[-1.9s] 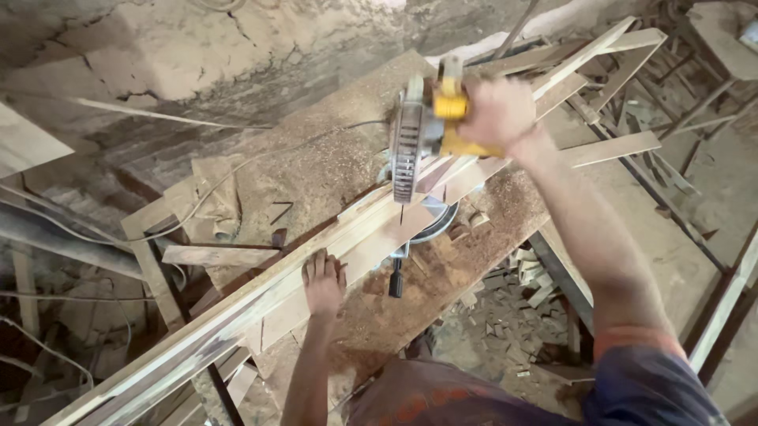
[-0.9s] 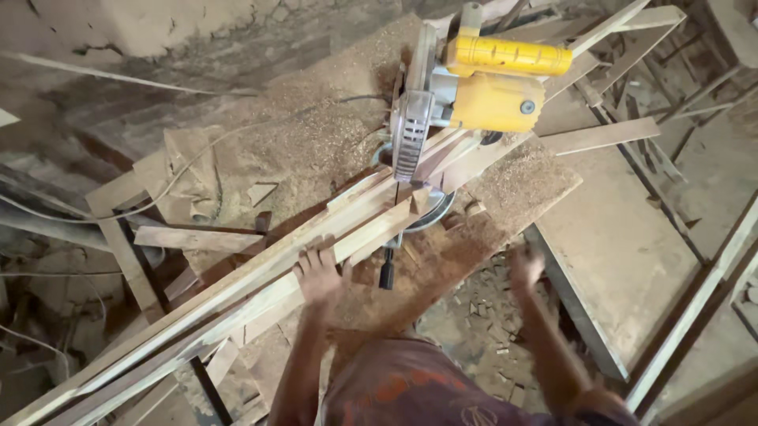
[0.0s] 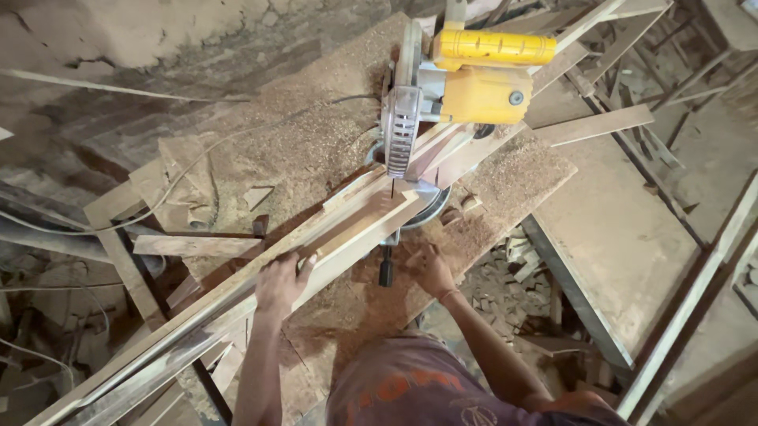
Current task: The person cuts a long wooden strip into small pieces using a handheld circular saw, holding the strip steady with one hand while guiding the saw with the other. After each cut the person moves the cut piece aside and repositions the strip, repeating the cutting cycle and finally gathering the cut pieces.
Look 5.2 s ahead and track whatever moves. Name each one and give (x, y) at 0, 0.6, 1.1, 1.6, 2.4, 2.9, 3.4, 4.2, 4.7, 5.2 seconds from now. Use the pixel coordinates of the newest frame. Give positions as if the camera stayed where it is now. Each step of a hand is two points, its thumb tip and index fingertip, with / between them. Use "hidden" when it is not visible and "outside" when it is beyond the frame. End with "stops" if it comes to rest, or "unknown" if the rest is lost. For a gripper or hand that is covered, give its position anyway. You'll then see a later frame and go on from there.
yellow miter saw: (450, 93) (450, 93) (450, 93) (450, 93) (450, 93) (452, 96) (438, 146) (441, 159) (439, 140) (455, 92)
long wooden strip: (237, 308) (241, 304) (243, 295) (240, 303) (246, 304) (240, 304) (235, 308) (235, 303) (238, 296) (254, 297)
left hand: (314, 258)/(296, 255) (315, 258)/(306, 239) (315, 268)/(305, 250) (316, 259)/(313, 247) (329, 257)/(323, 249) (331, 247)/(326, 240) (331, 240)/(326, 234) (328, 242)/(324, 233) (333, 242)/(321, 231) (355, 273)/(326, 233)
right hand: (404, 258)/(416, 235) (406, 194)/(406, 195) (394, 189)/(397, 196) (405, 180)/(406, 181) (641, 155)/(637, 162) (481, 78)/(477, 53) (440, 187)/(458, 168) (441, 210)/(444, 196) (461, 161)/(456, 142) (492, 67)/(519, 25)

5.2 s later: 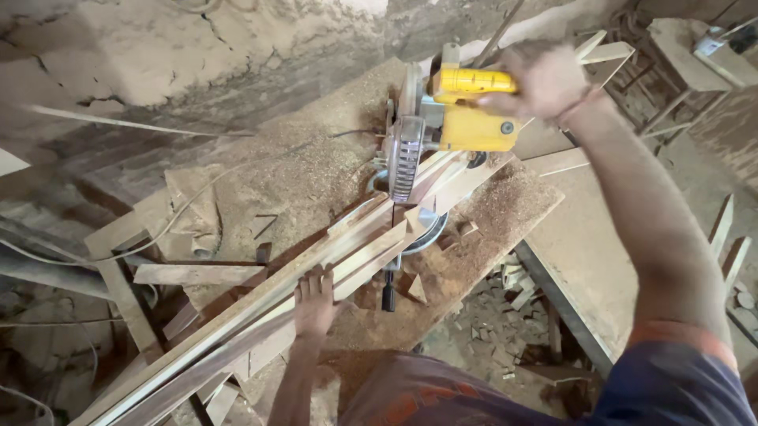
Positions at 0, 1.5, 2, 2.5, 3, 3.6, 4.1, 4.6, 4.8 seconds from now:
yellow miter saw: (450, 125) (450, 128) (450, 128) (451, 128) (437, 153) (438, 183) (436, 183) (435, 151) (446, 126)
long wooden strip: (255, 327) (244, 331) (244, 330) (243, 324) (245, 322) (242, 328) (237, 331) (237, 326) (243, 326)
triangular wood piece: (413, 220) (425, 274) stops
left hand: (356, 300)/(327, 260) (315, 286)/(305, 274) (318, 283)/(312, 267) (329, 273)/(322, 259) (332, 271)/(324, 259) (334, 273)/(326, 259) (334, 269)/(326, 259) (338, 269)/(329, 256) (345, 272)/(333, 257)
right hand: (484, 103)/(505, 68) (415, 272)/(425, 261) (562, 166)/(571, 157) (506, 104)/(502, 83) (467, 169)/(464, 154) (440, 225)/(439, 203) (439, 232)/(436, 207) (444, 158)/(459, 136) (450, 97)/(469, 68)

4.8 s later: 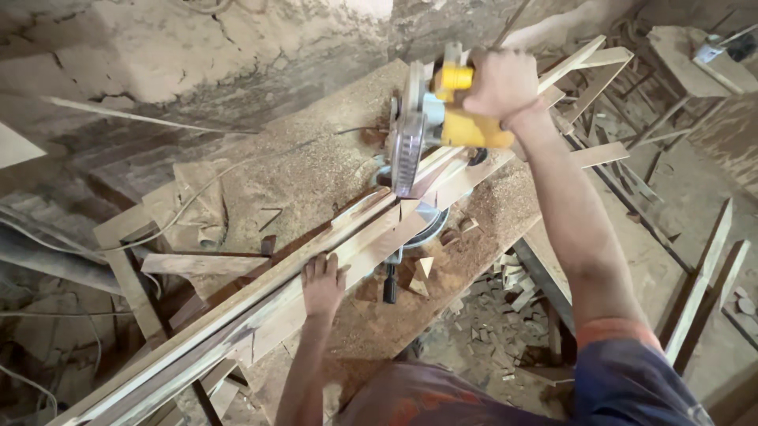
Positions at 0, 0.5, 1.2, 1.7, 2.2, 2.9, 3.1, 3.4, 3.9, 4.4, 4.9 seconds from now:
yellow miter saw: (448, 122) (452, 119) (452, 119) (452, 119) (452, 119) (444, 139) (437, 167) (439, 176) (437, 180) (439, 135) (451, 118)
long wooden strip: (246, 317) (263, 319) (250, 321) (251, 315) (254, 307) (247, 315) (247, 317) (245, 319) (244, 323) (243, 316) (254, 322)
triangular wood piece: (409, 209) (409, 209) (421, 212) (438, 263) stops
left hand: (347, 266)/(335, 251) (334, 265)/(329, 259) (343, 277)/(334, 257) (329, 273)/(319, 260) (337, 262)/(328, 251) (341, 254)/(331, 246) (342, 255)/(332, 246) (341, 257)/(332, 247) (339, 254)/(332, 247) (353, 262)/(336, 249) (351, 277)/(336, 254)
right hand: (453, 94)/(471, 65) (597, 68)/(601, 69) (416, 221)/(411, 199) (423, 279)/(439, 250) (577, 141)/(582, 123) (471, 142)/(462, 126) (459, 204)/(456, 186) (444, 219)/(440, 198) (437, 231)/(439, 207) (449, 120)/(464, 97) (518, 43)/(523, 33)

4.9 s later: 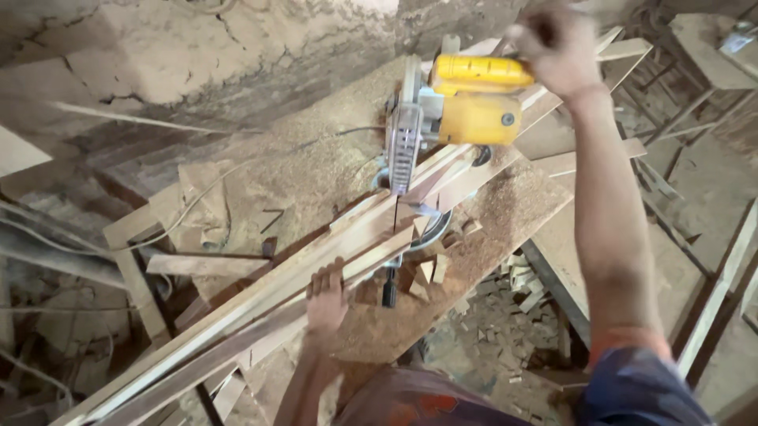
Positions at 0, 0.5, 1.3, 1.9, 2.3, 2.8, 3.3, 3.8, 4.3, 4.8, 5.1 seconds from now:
yellow miter saw: (450, 117) (450, 117) (450, 117) (450, 117) (450, 117) (453, 120) (439, 162) (439, 179) (434, 185) (437, 131) (447, 115)
long wooden strip: (255, 323) (270, 312) (260, 312) (255, 316) (254, 310) (255, 308) (246, 316) (246, 315) (240, 320) (240, 322) (241, 329)
triangular wood piece: (420, 225) (420, 225) (454, 258) (447, 259) stops
left hand: (352, 279)/(336, 256) (340, 272)/(325, 257) (327, 281)/(320, 269) (342, 265)/(337, 252) (346, 260)/(341, 247) (347, 258)/(342, 245) (346, 256)/(343, 244) (345, 255)/(342, 243) (343, 254)/(341, 240) (328, 273)/(303, 258) (344, 286)/(309, 262)
right hand: (520, 41)/(526, 30) (491, 239)/(490, 236) (447, 255)/(465, 239) (444, 259)/(449, 241) (551, 202)/(550, 189) (485, 105)/(479, 78) (457, 185)/(457, 172) (440, 222)/(441, 206) (432, 232)/(434, 213) (442, 113)/(467, 92) (451, 71)/(470, 47)

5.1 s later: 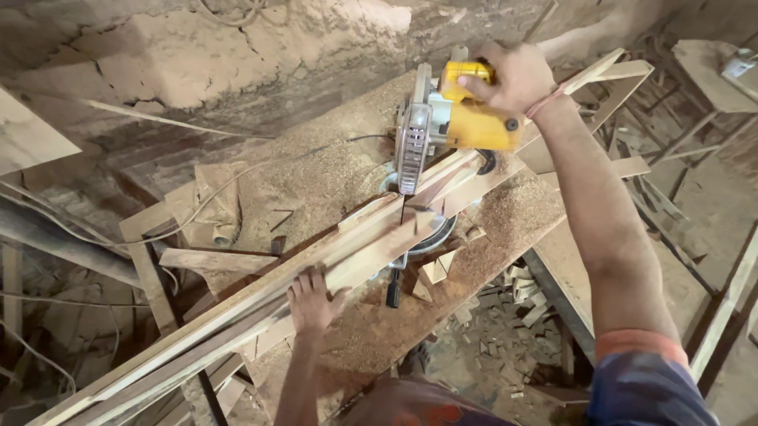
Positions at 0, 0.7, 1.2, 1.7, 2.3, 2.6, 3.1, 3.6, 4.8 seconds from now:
yellow miter saw: (455, 122) (456, 125) (456, 125) (456, 125) (456, 125) (459, 127) (445, 163) (444, 185) (453, 128)
long wooden strip: (246, 324) (252, 322) (251, 316) (253, 310) (263, 308) (266, 306) (252, 317) stops
triangular wood piece: (423, 222) (423, 222) (428, 223) (456, 269) stops
left hand: (349, 287)/(316, 263) (327, 282)/(326, 259) (321, 278)/(329, 261) (325, 276)/(316, 264) (337, 272)/(325, 259) (343, 265)/(330, 268) (345, 262)/(330, 260) (344, 260)/(330, 256) (350, 276)/(338, 251)
right hand: (459, 80)/(478, 58) (520, 224)/(517, 223) (422, 228)/(429, 206) (441, 264)/(461, 240) (566, 133)/(604, 100) (483, 109)/(479, 84) (464, 179)/(469, 166) (442, 228)/(446, 209) (457, 102)/(477, 70)

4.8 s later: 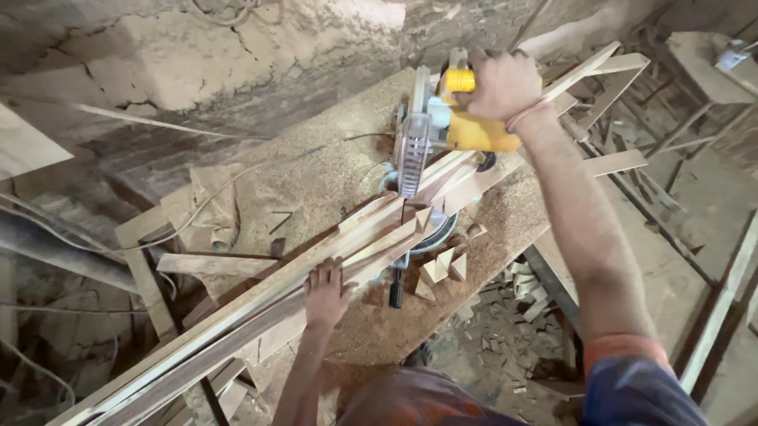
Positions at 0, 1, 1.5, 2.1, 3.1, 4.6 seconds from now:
long wooden strip: (255, 319) (252, 323) (259, 313) (276, 303) (284, 292) (251, 319)
triangular wood piece: (423, 218) (424, 218) (452, 235) (476, 256) (482, 294) (442, 281)
left hand: (351, 277)/(338, 252) (341, 281)/(333, 264) (319, 287)/(311, 277) (329, 279)/(322, 270) (324, 279)/(316, 270) (339, 264)/(332, 256)
right hand: (456, 98)/(475, 65) (425, 222)/(435, 208) (451, 249)/(451, 232) (475, 271)/(475, 257) (478, 304)/(482, 293) (466, 130)/(462, 102)

